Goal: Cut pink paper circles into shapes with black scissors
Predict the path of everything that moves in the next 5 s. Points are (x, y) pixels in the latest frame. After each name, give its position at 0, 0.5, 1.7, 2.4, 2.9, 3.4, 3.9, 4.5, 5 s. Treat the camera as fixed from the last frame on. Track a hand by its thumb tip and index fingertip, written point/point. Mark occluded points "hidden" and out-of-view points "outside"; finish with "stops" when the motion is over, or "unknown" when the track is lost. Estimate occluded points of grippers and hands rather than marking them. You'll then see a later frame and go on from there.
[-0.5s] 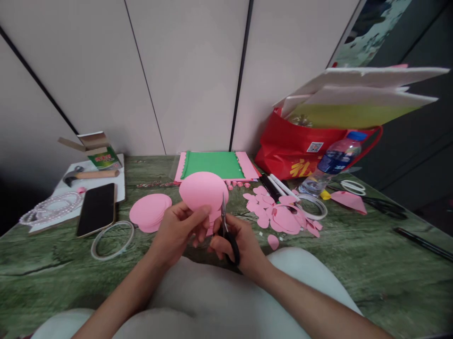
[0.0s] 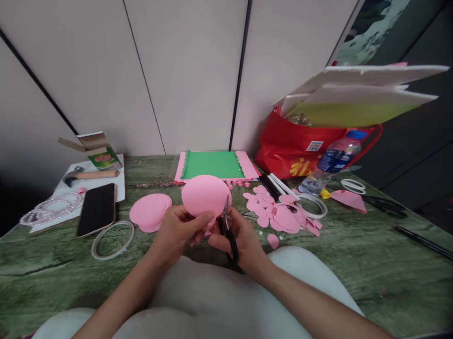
right hand: (207, 243)/(218, 220) (208, 240)/(219, 226) (205, 245)/(218, 223) (207, 242)/(217, 228) (204, 248)/(218, 224) (205, 246)/(217, 225) (204, 248)/(216, 228) (205, 246)/(214, 232) (204, 247)/(216, 224)

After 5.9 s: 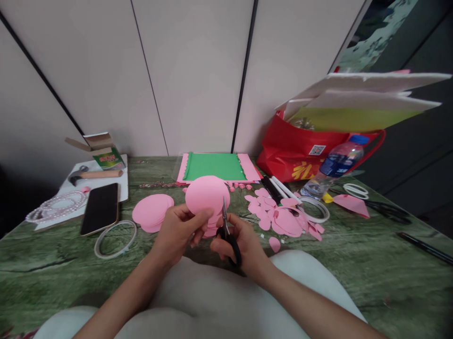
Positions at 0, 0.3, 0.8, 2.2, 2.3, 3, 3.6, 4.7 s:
right hand: (207, 246)/(219, 229) (208, 244)/(220, 216) (209, 245)/(222, 219) (209, 243)/(221, 219) (209, 243)/(221, 220) (210, 242)/(220, 223) (208, 244)/(219, 224) (208, 243)/(222, 217)

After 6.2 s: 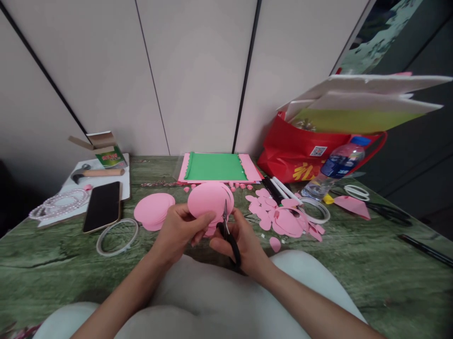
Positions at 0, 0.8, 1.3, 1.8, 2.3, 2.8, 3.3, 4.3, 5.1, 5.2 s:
right hand: (207, 247)/(219, 214) (206, 243)/(217, 214) (205, 249)/(217, 210) (207, 244)/(220, 207) (206, 247)/(218, 213) (205, 244)/(218, 211) (205, 246)/(217, 206) (208, 243)/(220, 205) (207, 244)/(220, 205) (207, 243)/(223, 202)

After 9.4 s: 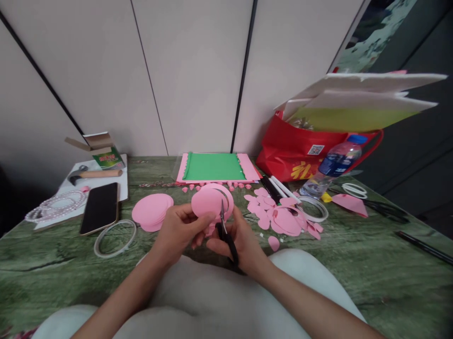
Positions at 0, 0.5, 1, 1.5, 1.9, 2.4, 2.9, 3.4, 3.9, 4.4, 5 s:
left hand: (216, 213)/(210, 224) (216, 214)/(211, 224) (213, 211)/(206, 223) (211, 209)/(207, 223) (216, 216)/(210, 228) (213, 213)/(207, 226) (211, 210)/(204, 224) (205, 205)/(201, 216) (212, 210)/(209, 225) (214, 214)/(207, 231) (212, 211)/(204, 227)
right hand: (204, 248)/(216, 210) (205, 246)/(218, 213) (205, 243)/(216, 211) (204, 245)/(214, 215) (205, 250)/(218, 205) (206, 246)/(217, 207) (206, 245)/(216, 206) (205, 245)/(218, 204) stops

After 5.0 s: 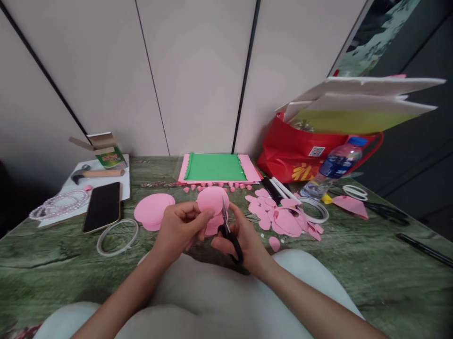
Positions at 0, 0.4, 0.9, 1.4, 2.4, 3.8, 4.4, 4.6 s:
left hand: (214, 211)/(206, 226) (210, 208)/(205, 222) (210, 207)/(208, 221) (217, 215)/(210, 231) (209, 208)/(205, 221) (205, 203)/(203, 214) (216, 214)/(206, 236) (218, 217)/(207, 235)
right hand: (209, 245)/(221, 204) (207, 243)/(221, 204) (208, 247)/(218, 205) (208, 248)/(220, 202) (208, 246)/(216, 209) (208, 244)/(217, 210) (207, 250)/(216, 209) (206, 252)/(219, 218)

